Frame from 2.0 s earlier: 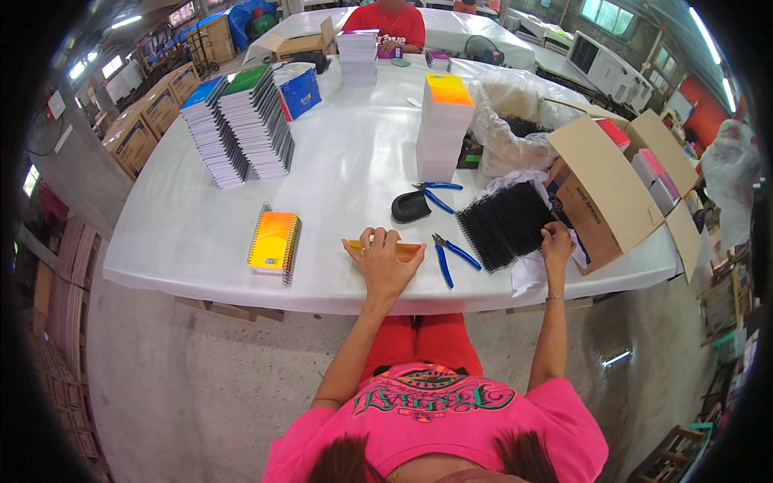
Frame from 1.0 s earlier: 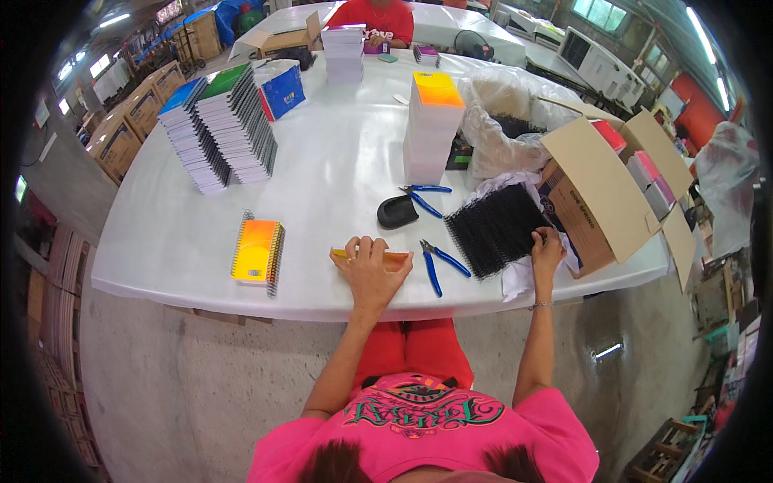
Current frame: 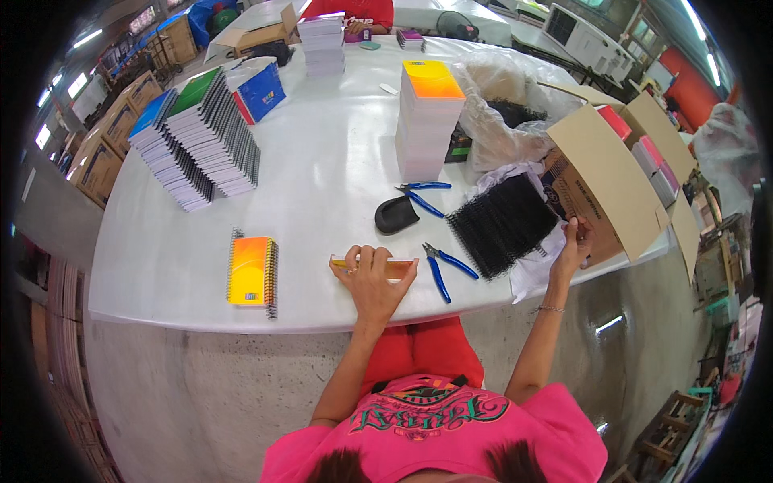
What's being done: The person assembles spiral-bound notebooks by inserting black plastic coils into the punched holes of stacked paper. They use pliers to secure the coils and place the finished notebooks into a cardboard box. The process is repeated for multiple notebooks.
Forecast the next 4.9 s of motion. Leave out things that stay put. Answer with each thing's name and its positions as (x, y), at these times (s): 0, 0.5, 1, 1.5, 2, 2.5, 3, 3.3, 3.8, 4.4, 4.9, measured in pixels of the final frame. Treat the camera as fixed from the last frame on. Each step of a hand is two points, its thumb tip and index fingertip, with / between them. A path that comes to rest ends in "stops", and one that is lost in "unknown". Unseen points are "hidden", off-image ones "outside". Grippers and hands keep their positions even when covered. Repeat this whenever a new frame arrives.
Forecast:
yellow-orange notebook: (374, 267) (373, 266) (375, 266) (377, 266) (377, 266) (379, 267) (371, 264) (369, 266) (364, 262) (359, 257) (358, 272)
black spiral coil: hidden (509, 234) (447, 269) (448, 271) (448, 276) (451, 277) (447, 278) (441, 275) hidden hidden (423, 281)
left hand: (412, 264)/(387, 262) (412, 265)/(397, 257) (412, 272)/(404, 263) (413, 272)/(406, 264) (411, 272)/(405, 263) (409, 271)/(403, 261) (401, 268)/(396, 255) (398, 266)/(394, 254) (389, 261)/(382, 246) (369, 250)/(341, 225) (369, 273)/(330, 251)
right hand: (574, 218)/(576, 217) (513, 221)/(509, 215) (427, 269)/(425, 262) (429, 270)/(424, 268) (424, 269)/(426, 264) (422, 273)/(424, 266) (413, 269)/(415, 267) (410, 268)/(415, 258) (393, 260)/(398, 253) (385, 256)/(389, 246) (400, 245)/(400, 233)

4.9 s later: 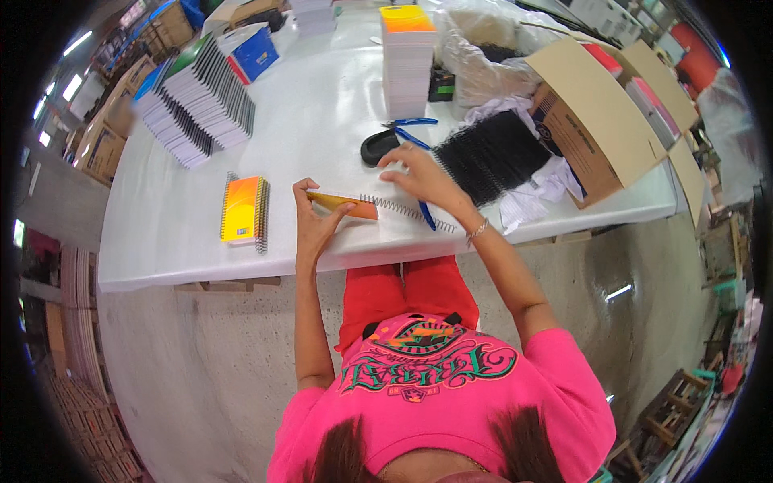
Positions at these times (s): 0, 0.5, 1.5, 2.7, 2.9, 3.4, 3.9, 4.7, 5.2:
yellow-orange notebook: (343, 205) (342, 204) (342, 204) (348, 206) (353, 202) (358, 197) (360, 196) (363, 196) (367, 194)
black spiral coil: (408, 213) (406, 202) (406, 207) (404, 220) (421, 208) (421, 204) (418, 202) (407, 206) (400, 197)
black rounded coil-spinning pad: (379, 147) (368, 153) (369, 160) (380, 199) (384, 189) (388, 186) (398, 186) (392, 181) (384, 177)
left hand: (353, 205)/(316, 187) (359, 208)/(292, 173) (359, 209)/(300, 170) (359, 214)/(320, 182) (356, 207)/(321, 176) (356, 198)/(329, 171) (355, 194)/(335, 175) (354, 195)/(343, 178) (358, 196)/(347, 179)
right hand: (382, 177)/(383, 165) (384, 178)/(373, 157) (371, 181)/(372, 159) (394, 200)/(384, 200) (398, 190)/(391, 192) (401, 184)/(394, 187) (412, 183)/(406, 184) (395, 191)/(398, 181) (398, 180)/(397, 180)

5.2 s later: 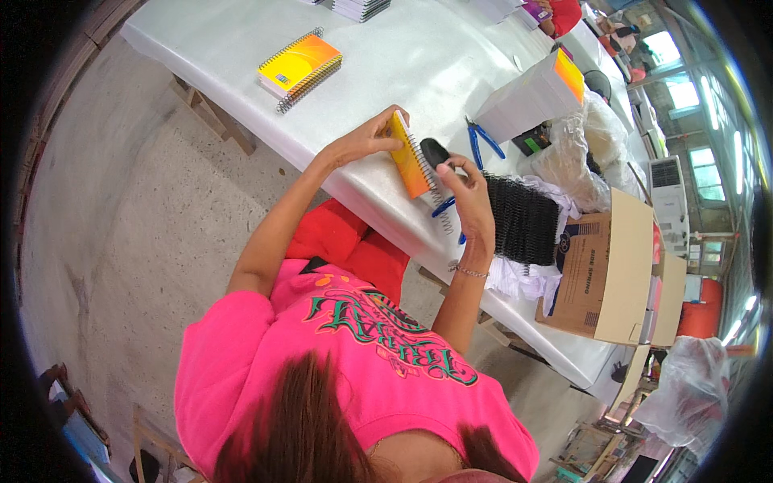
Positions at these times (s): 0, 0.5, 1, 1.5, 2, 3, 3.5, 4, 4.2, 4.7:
black spiral coil: (431, 182) (427, 169) (422, 165) (425, 149) (426, 143) (429, 154) (429, 153) stops
blue-handled pliers: (451, 206) (451, 206) (451, 206) (451, 206) (464, 198) (472, 222) (420, 196) (400, 161) (395, 158) (393, 158)
left hand: (403, 148)/(407, 128) (400, 147)/(411, 122) (398, 149)/(416, 118) (402, 141)/(408, 116) (391, 131)/(393, 115) (396, 142)/(392, 133) (397, 141)/(394, 131) (398, 141)/(401, 133) (393, 143)/(400, 137) (388, 147)/(400, 139)
right hand: (443, 169)/(441, 168) (438, 164)/(439, 163) (434, 157)/(433, 154) (448, 152)/(466, 142) (421, 201)/(448, 187) (486, 230)/(463, 200) (392, 215)/(404, 186) (378, 190)/(409, 159) (378, 184)/(406, 158) (377, 180)/(400, 164)

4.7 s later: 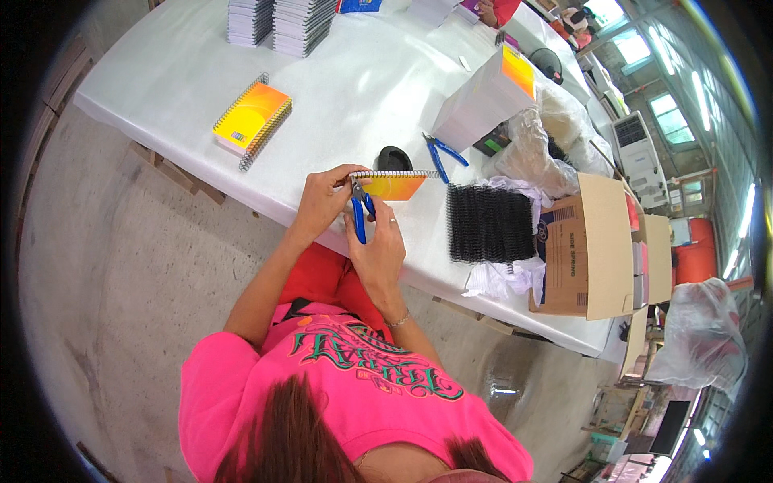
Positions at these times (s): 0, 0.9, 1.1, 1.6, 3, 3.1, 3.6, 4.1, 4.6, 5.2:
yellow-orange notebook: (388, 186) (265, 85) (257, 80) (241, 95) (252, 118) stops
black spiral coil: (394, 174) (258, 61) (255, 53) (251, 96) hidden hidden hidden hidden hidden hidden
blue-handled pliers: (361, 205) (417, 213) stops
left hand: (354, 182)/(364, 171) (227, 90)/(226, 79) (215, 79)/(221, 71) (269, 54)/(272, 63) (291, 87)/(291, 92) (291, 88)/(290, 93) (292, 94)/(291, 98) (291, 87)/(293, 90) (288, 94)/(286, 93) (281, 96)/(281, 92)
right hand: (349, 217)/(368, 197) (403, 218)/(428, 206) (405, 219)/(428, 206) (405, 218)/(430, 205) stops

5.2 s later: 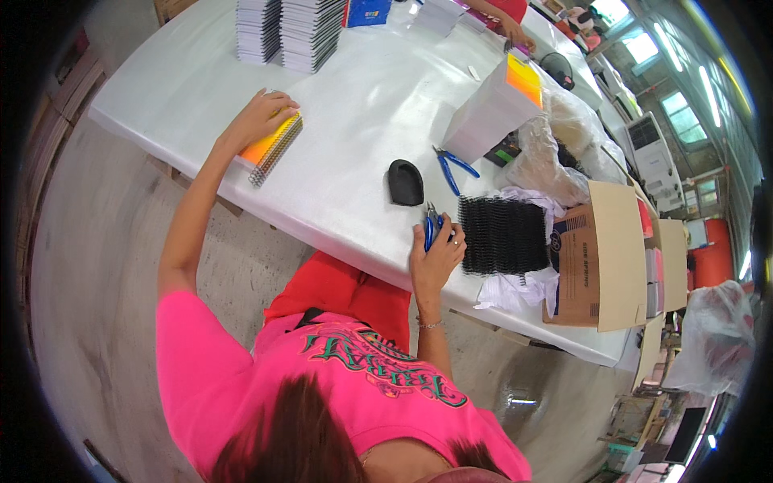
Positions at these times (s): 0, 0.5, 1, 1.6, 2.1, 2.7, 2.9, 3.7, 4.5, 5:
black rounded coil-spinning pad: (405, 182) (405, 182) (439, 182) stops
yellow-orange notebook: (524, 80) (524, 80) (524, 80) (526, 82) (537, 84) (389, 212) (387, 208) (382, 207) stops
left hand: (293, 113)/(293, 109) (383, 203)/(392, 187) (432, 214)/(439, 181) (429, 208)/(436, 183) (426, 206)/(436, 184) (383, 210)/(413, 186) (374, 210)/(399, 196) (390, 213)/(392, 197) (412, 220)/(395, 200) (414, 223)/(395, 202)
right hand: (419, 229)/(447, 216) (546, 141)/(553, 133) (544, 91)/(539, 100) (534, 96)/(531, 99) (537, 102)/(542, 102) (407, 223)/(401, 200) (416, 223)/(424, 201) (509, 268)/(521, 265) (536, 271)/(544, 267) (534, 262)/(539, 262)

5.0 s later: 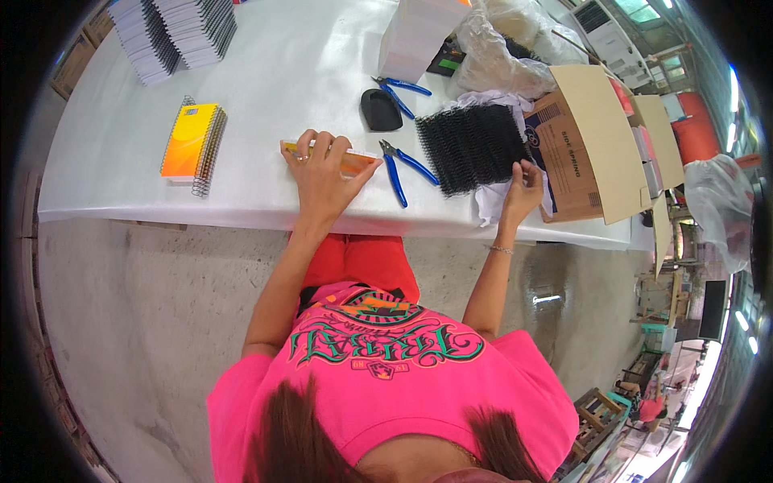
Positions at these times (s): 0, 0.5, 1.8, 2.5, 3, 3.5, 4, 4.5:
black spiral coil: hidden hidden hidden (515, 162) (496, 161) (412, 169) (412, 168) (417, 165)
left hand: (374, 164)/(346, 151) (373, 165)/(346, 153) (364, 165)/(340, 154) (367, 163)/(343, 152) (370, 163)/(349, 148) (370, 166)/(355, 152) (374, 167)/(357, 153) (376, 163)/(362, 145)
right hand: (516, 164)/(521, 163) (512, 164)/(522, 160) (497, 166)/(501, 165) (519, 151)/(524, 145) (528, 158)/(522, 147) (390, 163)/(393, 151) (387, 166)/(387, 156) (389, 154)/(392, 152)

